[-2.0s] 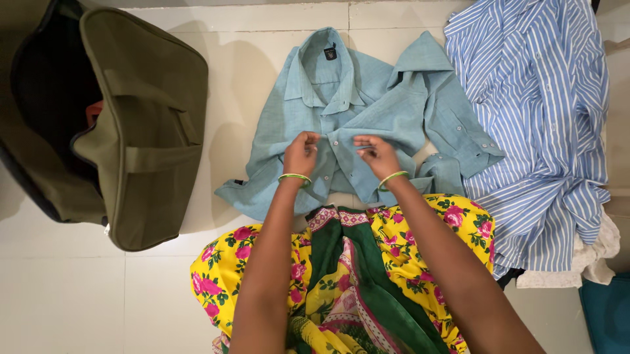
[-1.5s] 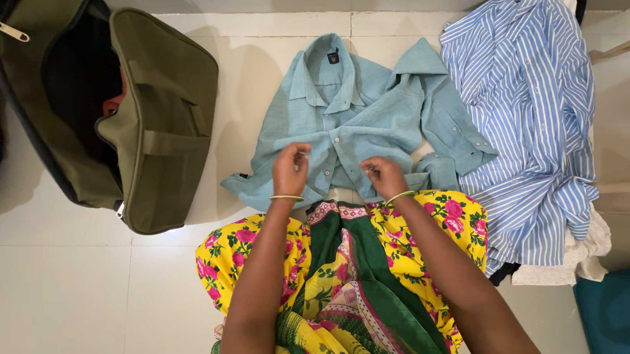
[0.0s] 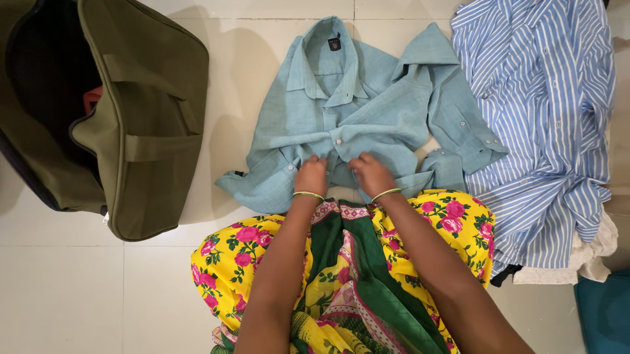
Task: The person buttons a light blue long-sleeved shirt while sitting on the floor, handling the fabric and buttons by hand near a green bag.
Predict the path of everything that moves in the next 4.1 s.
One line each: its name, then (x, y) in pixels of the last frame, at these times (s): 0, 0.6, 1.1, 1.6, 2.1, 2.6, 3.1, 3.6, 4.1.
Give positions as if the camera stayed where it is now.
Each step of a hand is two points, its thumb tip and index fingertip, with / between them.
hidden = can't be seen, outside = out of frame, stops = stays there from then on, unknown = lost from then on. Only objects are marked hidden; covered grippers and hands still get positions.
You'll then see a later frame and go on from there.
left hand: (322, 172)/(324, 166) (325, 170)/(324, 166) (324, 173)/(320, 166) (322, 172)/(322, 165) (322, 171)/(321, 164) (319, 160)/(321, 157) (345, 174)/(343, 167) (339, 169)/(336, 160) (347, 177)/(343, 168)
right hand: (357, 172)/(351, 168) (354, 179)/(343, 171) (354, 176)/(351, 168) (350, 171)/(352, 162) (350, 169)/(356, 159) (368, 160)/(377, 148) (362, 172)/(369, 158) (358, 174)/(363, 164) (357, 173)/(363, 166)

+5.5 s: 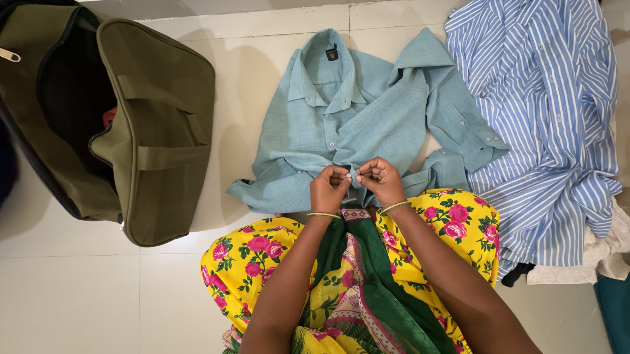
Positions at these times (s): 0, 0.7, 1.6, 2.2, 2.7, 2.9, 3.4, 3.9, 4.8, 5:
left hand: (349, 179)/(346, 174) (351, 180)/(348, 175) (347, 177)/(341, 178) (347, 177)/(333, 171) (346, 175)/(332, 170) (346, 176)/(333, 170) (346, 177)/(334, 170) (334, 170)/(324, 160) (346, 195)/(347, 173) (350, 193)/(348, 175)
right hand: (358, 179)/(363, 170) (360, 178)/(363, 171) (352, 185)/(358, 174) (350, 186)/(355, 178) (351, 183)/(357, 173) (351, 182)/(357, 171) (353, 180)/(358, 173) (367, 171)/(373, 156) (362, 177)/(362, 165) (362, 176)/(362, 164)

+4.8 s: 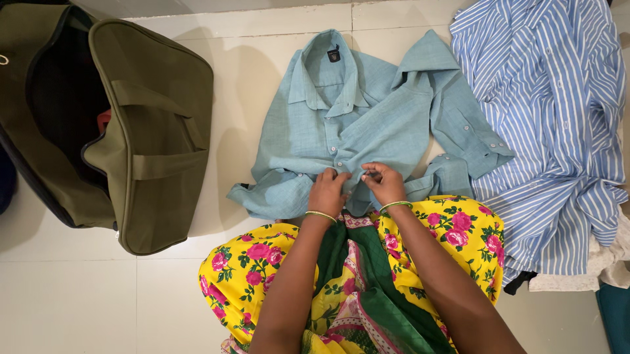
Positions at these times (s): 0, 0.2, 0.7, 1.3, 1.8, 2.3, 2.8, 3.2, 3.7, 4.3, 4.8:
left hand: (347, 197)/(349, 175) (351, 196)/(349, 177) (348, 186)/(346, 173) (350, 185)/(347, 172) (352, 186)/(348, 170) (349, 185)/(346, 171) (314, 166)/(309, 154) (310, 172)/(313, 158) (321, 171)/(318, 160) (313, 144)/(313, 140) (312, 104)/(305, 84)
right hand: (364, 178)/(364, 167) (364, 178)/(364, 166) (354, 191)/(355, 174) (357, 188)/(357, 177) (358, 185)/(358, 174) (357, 186)/(357, 174) (371, 176)/(372, 157) (378, 177)/(373, 159) (377, 172)/(376, 166) (385, 146)/(385, 140) (386, 97)/(388, 85)

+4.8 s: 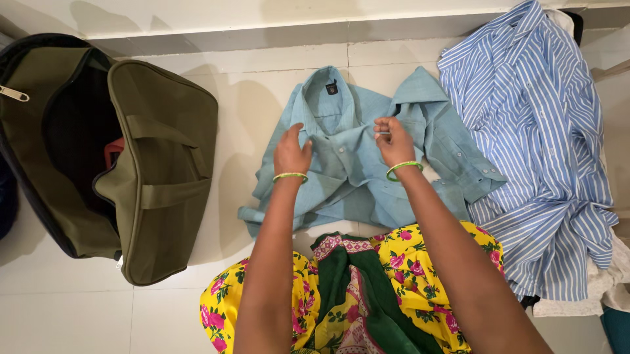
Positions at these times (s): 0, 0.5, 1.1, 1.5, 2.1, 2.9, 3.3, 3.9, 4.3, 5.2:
left hand: (308, 142)/(301, 124) (276, 179)/(267, 170) (276, 181)/(269, 174) (309, 196)/(310, 167) (304, 194)/(286, 180) (337, 225)/(333, 221) (337, 224)/(333, 219) (336, 204)/(334, 202) stops
right hand: (378, 134)/(378, 123) (420, 169)/(421, 162) (388, 177)/(389, 174) (372, 192)/(365, 182) (384, 198)/(388, 186) (359, 224)/(366, 222) (360, 225)/(359, 216) (350, 207)/(352, 201) (344, 212)/(351, 200) (349, 203)/(352, 201)

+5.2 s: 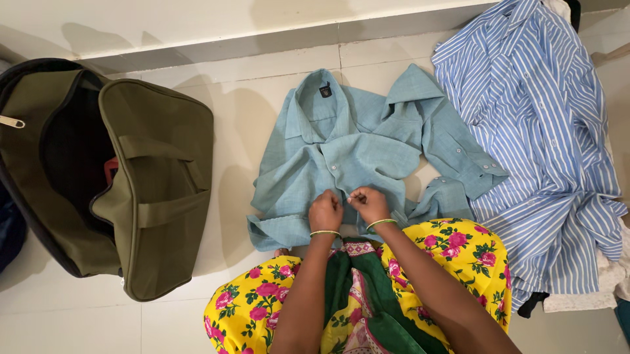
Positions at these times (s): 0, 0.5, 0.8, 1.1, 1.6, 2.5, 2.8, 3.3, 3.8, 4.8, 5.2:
left hand: (337, 203)/(333, 201) (341, 198)/(338, 196) (342, 196)/(340, 193) (343, 196)/(341, 193) (343, 196)/(342, 193) (340, 193)/(335, 195) (340, 194)/(334, 194) (342, 195)/(333, 188) (326, 188)/(323, 175) (323, 233)/(331, 228) (321, 230)/(325, 224)
right hand: (349, 199)/(352, 197) (350, 198)/(350, 194) (350, 198)/(349, 194) (350, 197)/(350, 194) (351, 196)/(350, 194) (347, 200)/(347, 196) (347, 197)/(347, 193) (349, 193)/(347, 193) (353, 188)/(350, 170) (355, 223)/(355, 215) (351, 222)/(353, 218)

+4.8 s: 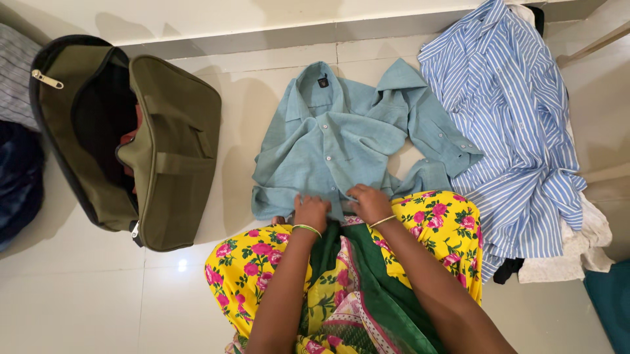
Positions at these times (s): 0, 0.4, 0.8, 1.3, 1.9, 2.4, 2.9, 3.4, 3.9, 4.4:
left hand: (320, 216)/(326, 212) (317, 213)/(322, 208) (323, 195)/(325, 188) (331, 203)/(332, 196) (330, 201)/(330, 196) (332, 201)/(329, 198) (330, 200)/(330, 197) (332, 200)/(330, 197) (333, 199)/(330, 198) (332, 191)/(327, 191)

